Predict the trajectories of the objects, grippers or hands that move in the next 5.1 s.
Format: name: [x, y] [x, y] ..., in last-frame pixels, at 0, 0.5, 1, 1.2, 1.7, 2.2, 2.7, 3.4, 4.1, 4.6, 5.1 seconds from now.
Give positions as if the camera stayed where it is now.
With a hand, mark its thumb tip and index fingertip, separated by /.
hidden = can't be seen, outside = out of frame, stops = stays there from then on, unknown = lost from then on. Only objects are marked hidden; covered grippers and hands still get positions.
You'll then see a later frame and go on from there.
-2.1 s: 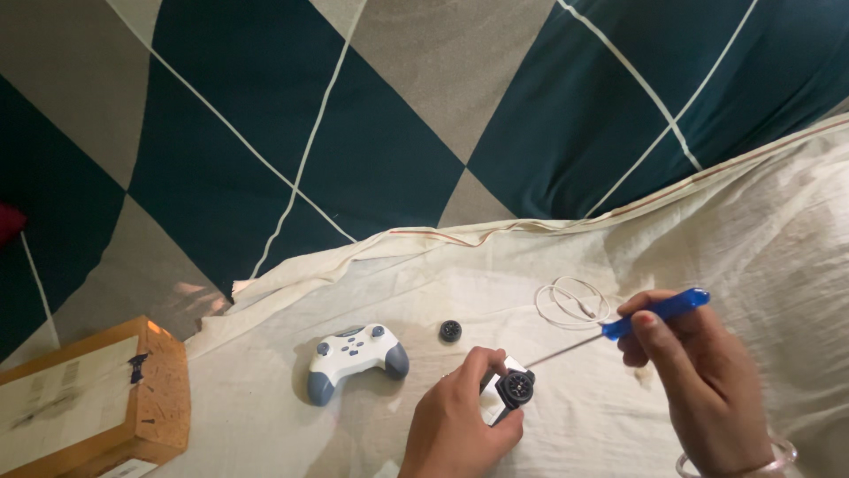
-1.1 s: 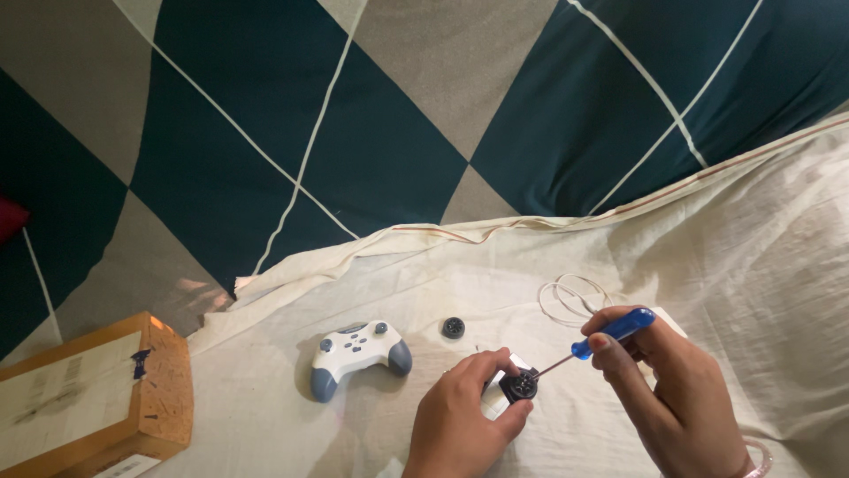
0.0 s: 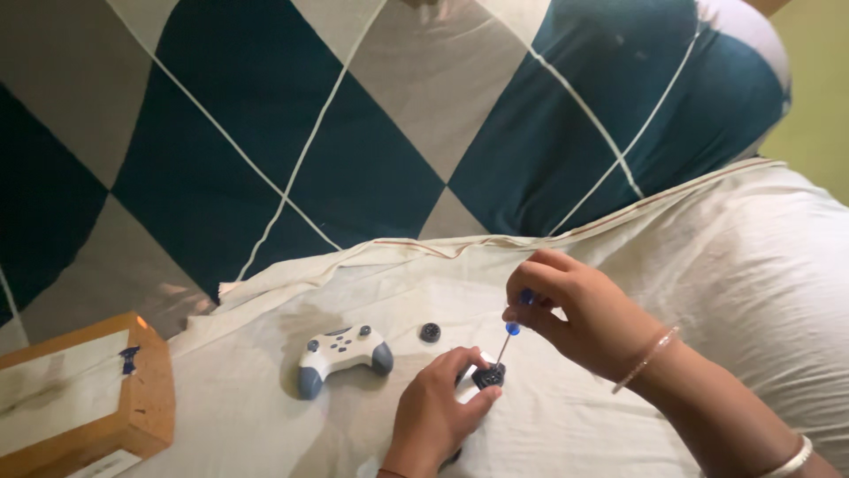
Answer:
blue-handled screwdriver: [512, 328] [508, 334] [510, 333] [517, 332] [515, 335] [511, 333] [510, 326] [522, 335] [524, 338] [511, 342] [513, 361]
right hand: [512, 315]/[516, 303] [505, 325]/[495, 313] [491, 328]/[516, 311] [501, 319]/[523, 305] [520, 341]/[518, 315] [515, 334]/[509, 317] [483, 331]/[516, 318] [535, 343]/[516, 324] [531, 334]/[555, 326] [520, 345]/[516, 337] [508, 360]/[509, 338]

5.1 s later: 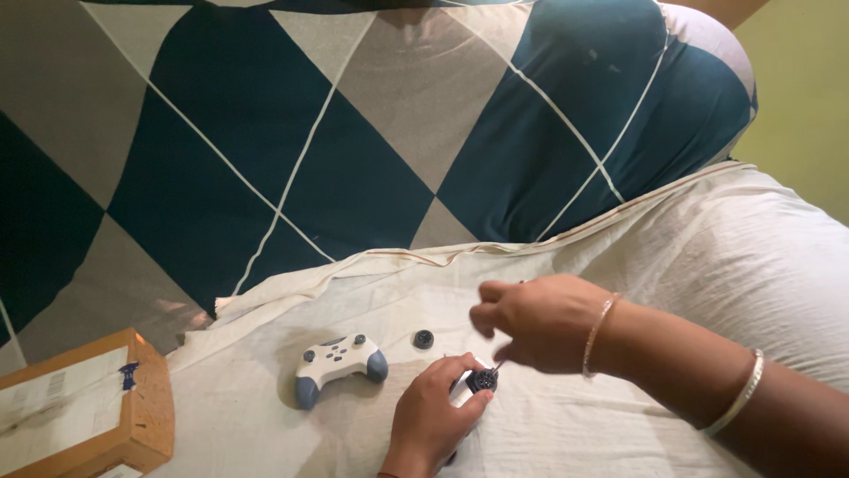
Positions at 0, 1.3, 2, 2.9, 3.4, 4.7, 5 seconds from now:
blue-handled screwdriver: [501, 362] [516, 362] [518, 379] [520, 375] hidden hidden hidden
right hand: [497, 361]/[497, 340] [529, 369]/[515, 358] [545, 380]/[515, 366] [523, 368]/[514, 367] [516, 367]/[527, 356] [536, 392]/[499, 390] [524, 376]/[526, 370]

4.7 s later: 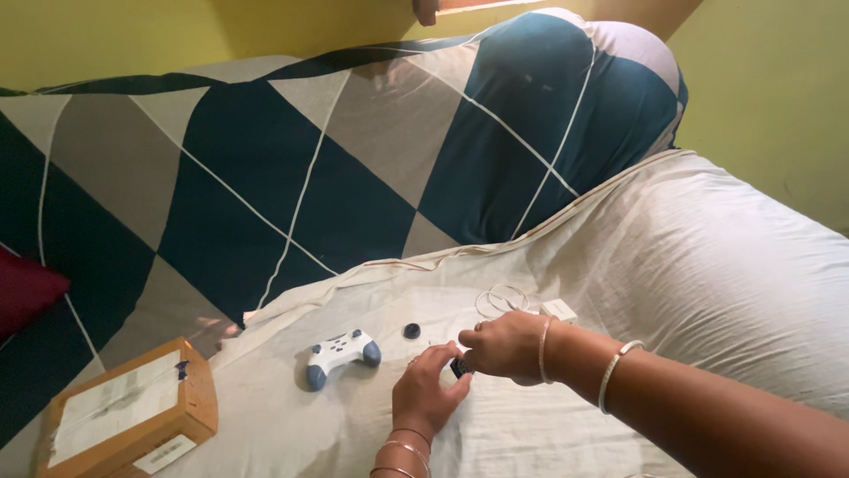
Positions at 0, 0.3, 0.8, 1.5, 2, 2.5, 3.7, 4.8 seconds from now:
blue-handled screwdriver: hidden hidden [493, 350] [489, 349] [485, 356] [484, 356] [502, 357] [477, 361]
left hand: [468, 377]/[459, 357] [471, 377]/[465, 358] [470, 375]/[463, 355] [472, 378]/[465, 358] [470, 380]/[463, 357] [470, 379]/[465, 359] [442, 365]/[414, 339] [432, 373]/[434, 357]
right hand: [498, 361]/[469, 363] [493, 352]/[496, 348] [511, 357]/[491, 343] [499, 347]/[501, 351] [501, 359]/[485, 345] [495, 359]/[495, 354] [505, 369]/[501, 359] [475, 377]/[473, 363]

